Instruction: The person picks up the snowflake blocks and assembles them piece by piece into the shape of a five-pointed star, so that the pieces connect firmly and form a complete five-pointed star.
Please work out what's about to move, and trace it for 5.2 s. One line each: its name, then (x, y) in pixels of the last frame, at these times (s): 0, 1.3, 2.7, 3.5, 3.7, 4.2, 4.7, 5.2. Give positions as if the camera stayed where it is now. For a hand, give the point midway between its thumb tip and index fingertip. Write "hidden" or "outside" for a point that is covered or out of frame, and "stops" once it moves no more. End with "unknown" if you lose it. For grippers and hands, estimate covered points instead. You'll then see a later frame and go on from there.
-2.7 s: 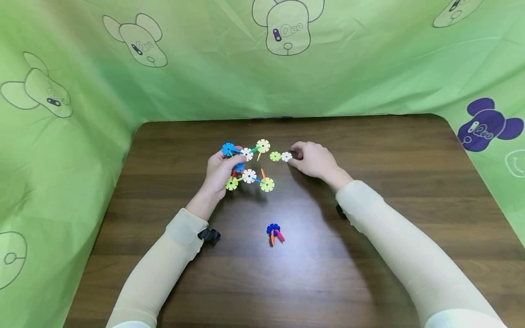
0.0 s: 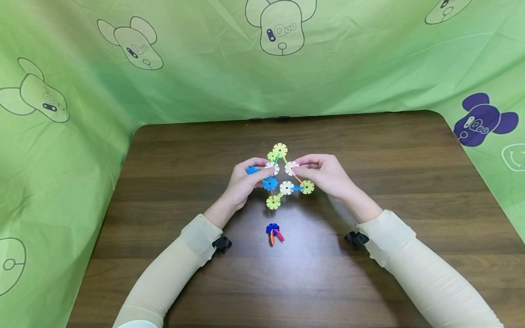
multicolored snowflake block star assembly: (280, 178) (283, 186) (263, 166) (267, 167) (267, 169) (276, 175) (280, 179) (280, 182)
white snowflake block: (291, 168) (288, 173) (261, 152) (266, 152) (266, 155) (275, 163) (281, 168) (282, 171)
blue, orange and pink snowflake block cluster: (274, 232) (274, 232) (274, 232) (276, 237) (277, 236) (297, 175) (300, 167) (300, 169)
left hand: (287, 167) (293, 167) (268, 146) (274, 149) (277, 155) (286, 162) (291, 166) (295, 170)
right hand: (307, 169) (304, 173) (301, 206) (288, 232) (290, 230) (313, 178) (318, 165) (317, 168)

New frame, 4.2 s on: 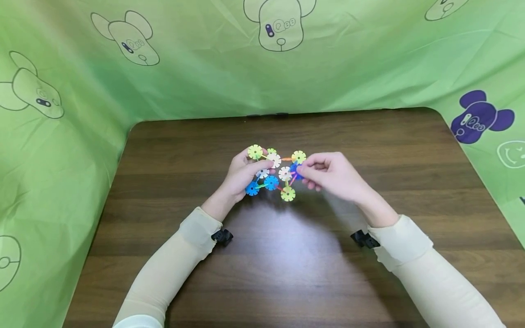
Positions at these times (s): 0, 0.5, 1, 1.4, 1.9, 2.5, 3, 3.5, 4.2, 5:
multicolored snowflake block star assembly: (275, 173) (278, 176) (279, 180) (279, 182) (271, 173) (259, 170) (264, 173) (270, 175) (273, 170) (282, 174)
white snowflake block: (274, 160) (279, 165) (280, 169) (282, 172) (271, 160) (259, 158) (262, 162) (264, 167) (267, 162) (275, 165)
yellow-green snowflake block: (272, 152) (272, 152) (272, 152) (272, 152) (272, 152) hidden hidden hidden (297, 157) (293, 164)
blue, orange and pink snowflake block cluster: (295, 173) (299, 164) (298, 167) (299, 169) (287, 154) (273, 151) (274, 151) (273, 153) (273, 147) (280, 150)
left hand: (285, 159) (290, 163) (293, 167) (295, 170) (283, 160) (268, 154) (269, 161) (274, 159) (281, 157) (289, 160)
right hand: (312, 175) (317, 163) (315, 165) (315, 168) (315, 151) (289, 158) (291, 155) (292, 155) (312, 155) (308, 162)

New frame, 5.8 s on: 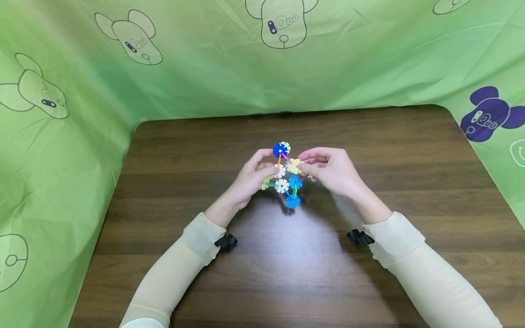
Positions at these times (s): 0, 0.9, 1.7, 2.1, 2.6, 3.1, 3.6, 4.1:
multicolored snowflake block star assembly: (288, 176) (290, 183) (286, 196) (283, 195) (284, 191) (286, 188) (289, 189) (290, 193)
white snowflake block: (280, 170) (281, 178) (277, 186) (273, 185) (271, 185) (273, 181) (275, 182) (279, 186)
yellow-green snowflake block: (294, 166) (293, 169) (294, 183) (289, 183) (286, 177) (288, 172) (292, 172) (294, 179)
blue, orange and pink snowflake block cluster: (281, 154) (278, 160) (282, 168) (278, 167) (275, 163) (274, 161) (278, 161) (284, 166)
left hand: (293, 161) (297, 163) (301, 170) (299, 172) (296, 174) (296, 169) (300, 170) (303, 174)
right hand: (312, 163) (309, 167) (308, 169) (309, 180) (315, 178) (315, 173) (317, 173) (318, 181)

